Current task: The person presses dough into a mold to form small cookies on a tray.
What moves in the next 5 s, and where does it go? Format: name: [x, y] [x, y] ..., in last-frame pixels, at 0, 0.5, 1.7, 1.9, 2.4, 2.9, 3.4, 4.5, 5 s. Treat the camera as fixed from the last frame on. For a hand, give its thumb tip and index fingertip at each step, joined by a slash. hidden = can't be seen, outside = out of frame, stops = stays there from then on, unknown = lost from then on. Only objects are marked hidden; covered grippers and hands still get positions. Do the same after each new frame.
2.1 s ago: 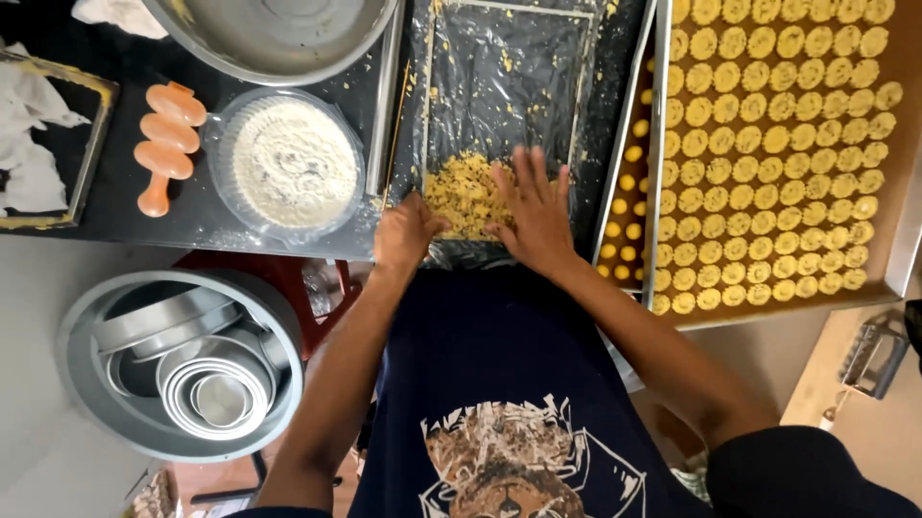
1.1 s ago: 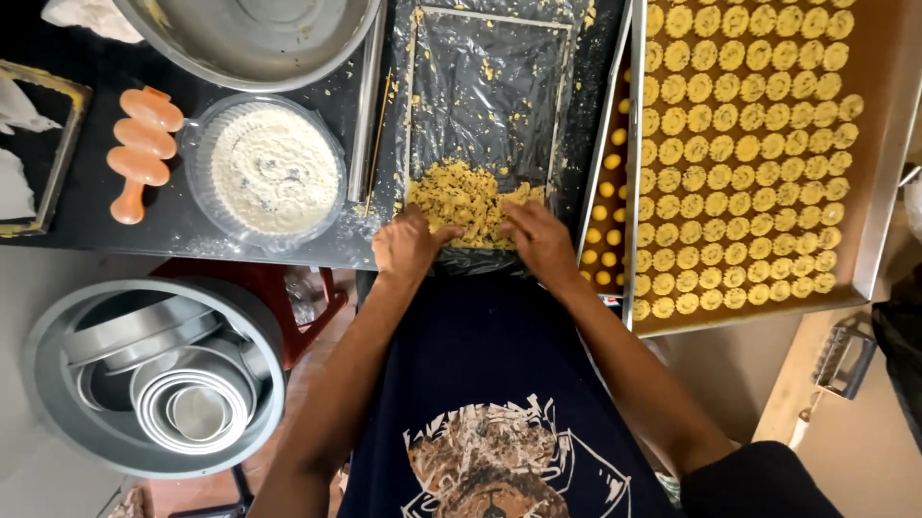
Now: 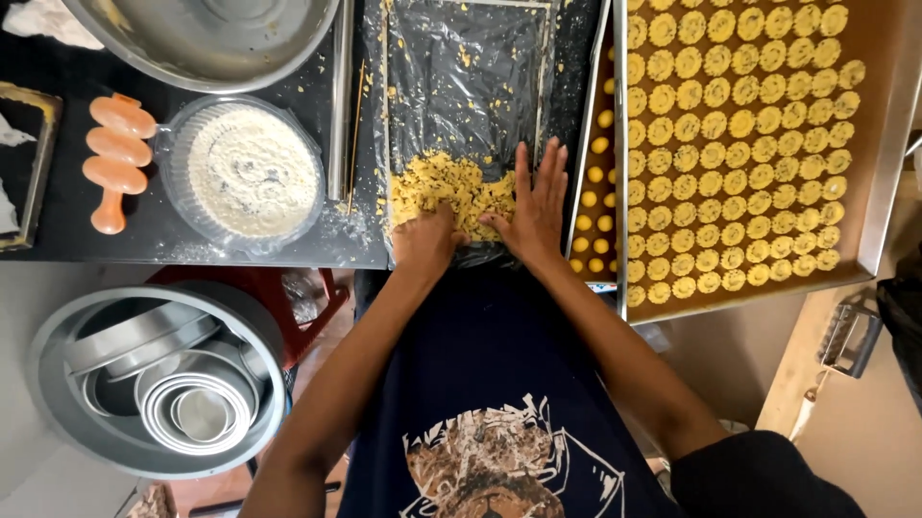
left hand: [468, 239]/[443, 222] [464, 245]/[482, 220] [476, 241]/[492, 204] [484, 248]/[496, 206] [496, 245]/[504, 217] [497, 242]/[504, 204] [496, 240]/[494, 186] [511, 242]/[512, 189] [508, 235]/[519, 188]
right hand: [477, 219]/[528, 144] [482, 231]/[535, 150] [497, 229]/[547, 162] [503, 223]/[554, 162] [537, 218]/[528, 188] [535, 241]/[515, 208] [509, 224]/[511, 195] [543, 201]/[531, 185] [534, 240]/[528, 202]

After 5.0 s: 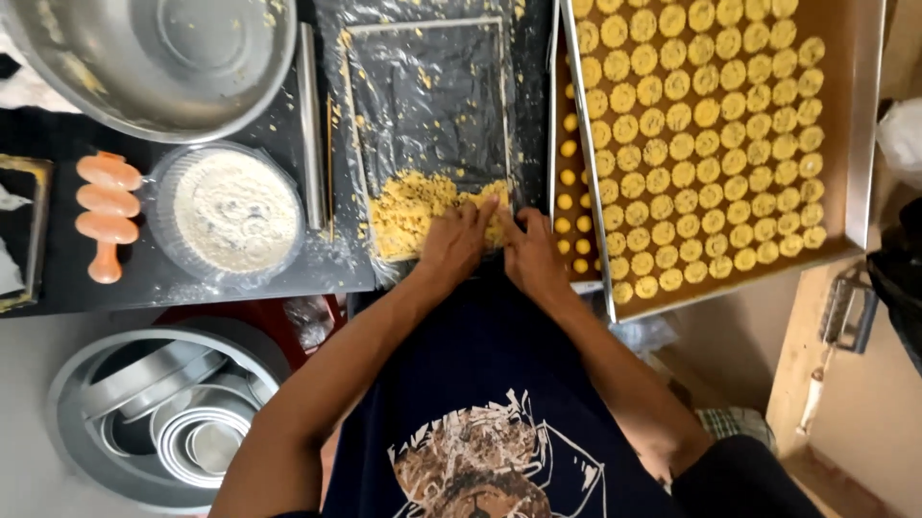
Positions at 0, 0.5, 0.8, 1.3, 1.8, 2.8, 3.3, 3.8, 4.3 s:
left hand: [487, 243]/[492, 196] [472, 254]/[456, 186] [468, 253]/[448, 191] [453, 257]/[441, 208] [431, 254]/[409, 202] [403, 268]/[383, 218] [391, 273]/[363, 225] [389, 260]/[372, 216] [358, 235]/[355, 225]
right hand: [512, 245]/[500, 209] [499, 232]/[490, 190] [479, 234]/[471, 192] [460, 244]/[452, 205] [450, 242]/[442, 197] [420, 259]/[411, 208] [409, 259]/[389, 218] [411, 253]/[389, 217] [427, 225]/[409, 203]

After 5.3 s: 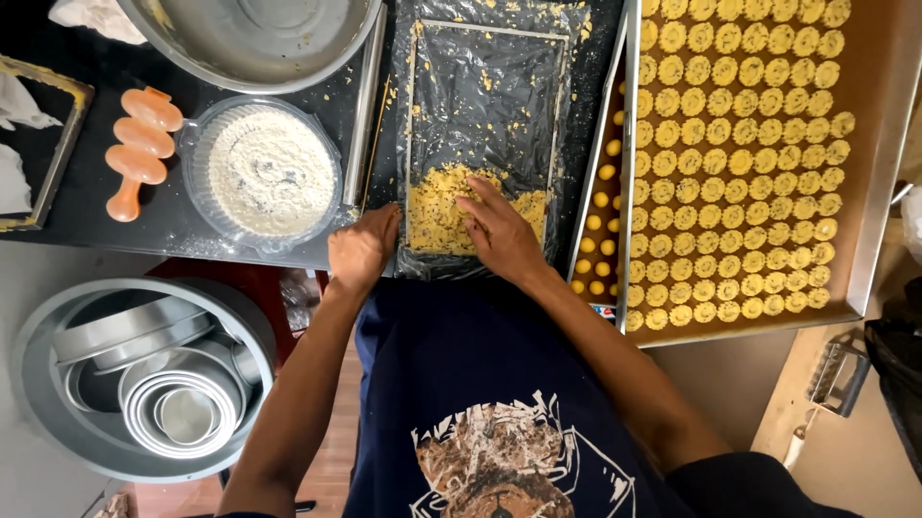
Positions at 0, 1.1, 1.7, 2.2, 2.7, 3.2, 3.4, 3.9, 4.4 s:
left hand: [397, 212]/[394, 205] [417, 220]/[412, 178] [422, 208]/[415, 149] [423, 210]/[410, 148] [422, 222]/[413, 172] [427, 225]/[416, 172] [430, 232]/[420, 176] [451, 235]/[445, 182] [450, 252]/[457, 202]
right hand: [468, 222]/[457, 201] [442, 216]/[430, 184] [446, 196]/[423, 172] [439, 214]/[419, 194] [438, 228]/[425, 179] [440, 237]/[436, 186] [445, 238]/[441, 184] [457, 237]/[456, 184] [479, 239]/[480, 196]

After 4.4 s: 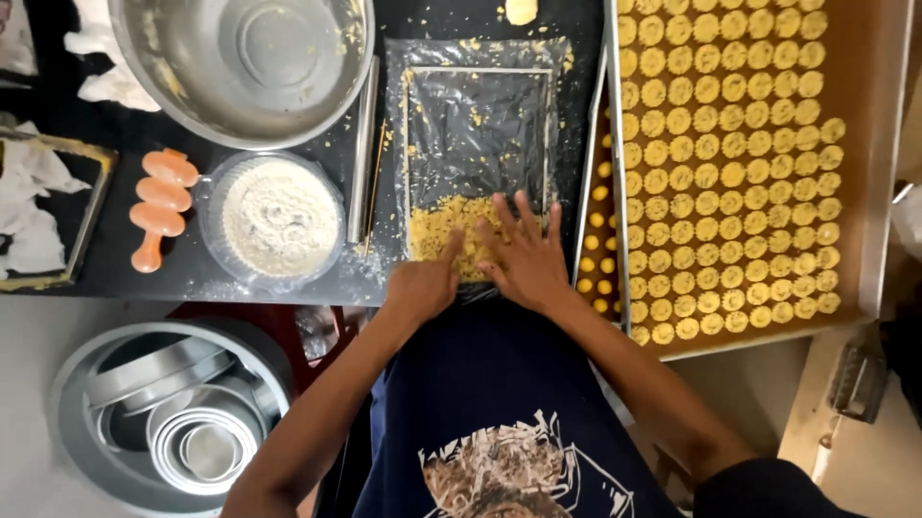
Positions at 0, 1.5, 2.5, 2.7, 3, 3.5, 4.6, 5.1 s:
left hand: [453, 276]/[457, 228] [459, 234]/[451, 196] [454, 232]/[433, 180] [457, 230]/[433, 180] [455, 229]/[434, 177] [478, 242]/[485, 202] [464, 282]/[483, 245] [486, 273]/[490, 223]
right hand: [480, 263]/[478, 221] [491, 229]/[481, 202] [523, 242]/[496, 215] [517, 243]/[501, 213] [501, 264]/[496, 218] [504, 269]/[508, 223] [523, 278]/[518, 243] [523, 260]/[534, 242]

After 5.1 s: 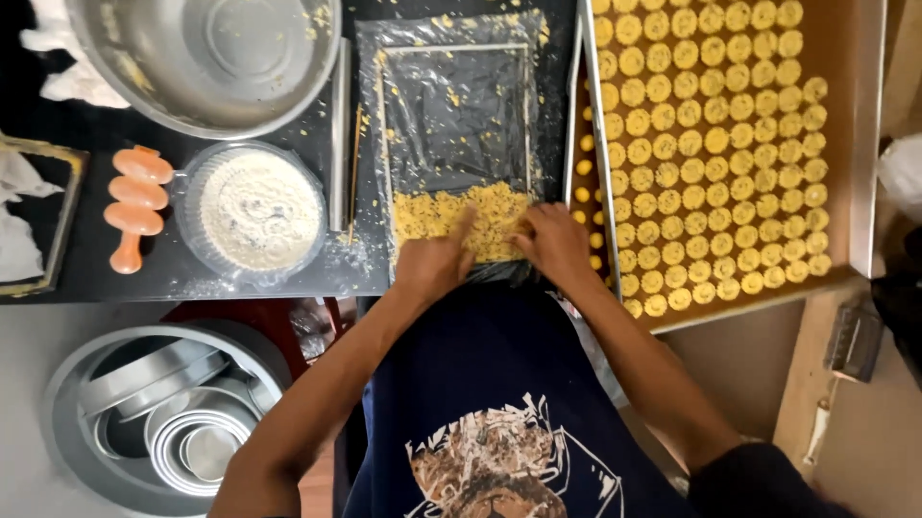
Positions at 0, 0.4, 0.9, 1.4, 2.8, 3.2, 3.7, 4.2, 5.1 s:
left hand: [472, 257]/[472, 206] [471, 264]/[448, 183] [479, 273]/[457, 196] [476, 266]/[461, 199] [491, 252]/[492, 212] [465, 258]/[446, 197] [467, 256]/[434, 193] [448, 276]/[423, 228] [434, 269]/[415, 219]
right hand: [509, 242]/[519, 224] [490, 248]/[514, 190] [486, 267]/[497, 195] [477, 264]/[510, 191] [500, 262]/[521, 182] [517, 262]/[523, 179] [513, 251]/[522, 185] [469, 285]/[464, 239] [439, 285]/[430, 245]

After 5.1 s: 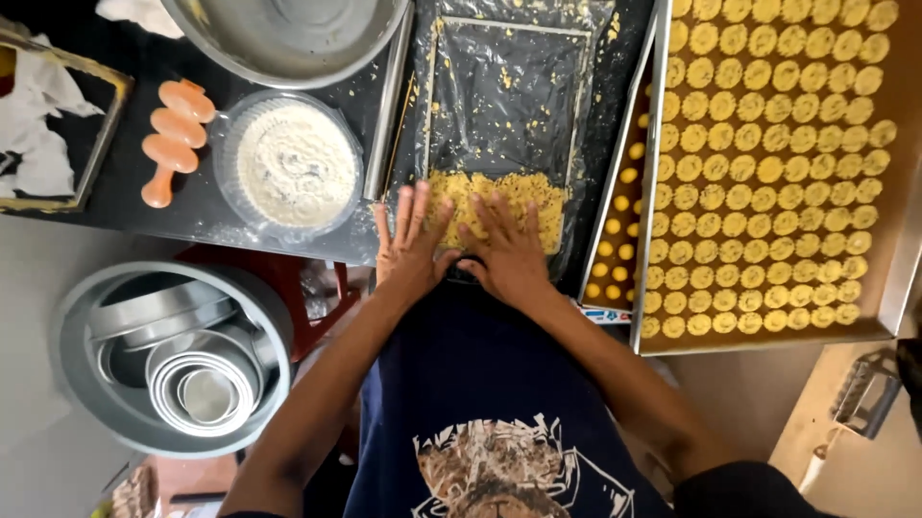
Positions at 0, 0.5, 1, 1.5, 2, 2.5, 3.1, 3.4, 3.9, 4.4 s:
left hand: [457, 250]/[446, 196] [457, 247]/[434, 179] [459, 246]/[447, 175] [460, 253]/[424, 162] [462, 257]/[416, 167] [443, 260]/[403, 182] [439, 252]/[412, 192] [433, 246]/[414, 192] [434, 235]/[419, 191] [434, 238]/[417, 193]
right hand: [459, 267]/[457, 225] [462, 223]/[476, 171] [457, 227]/[457, 180] [444, 145]/[444, 117] [436, 120]/[438, 117] [452, 229]/[451, 222] [450, 248]/[437, 234] [449, 257]/[433, 242] [503, 144]/[497, 131] [519, 98]/[496, 92]

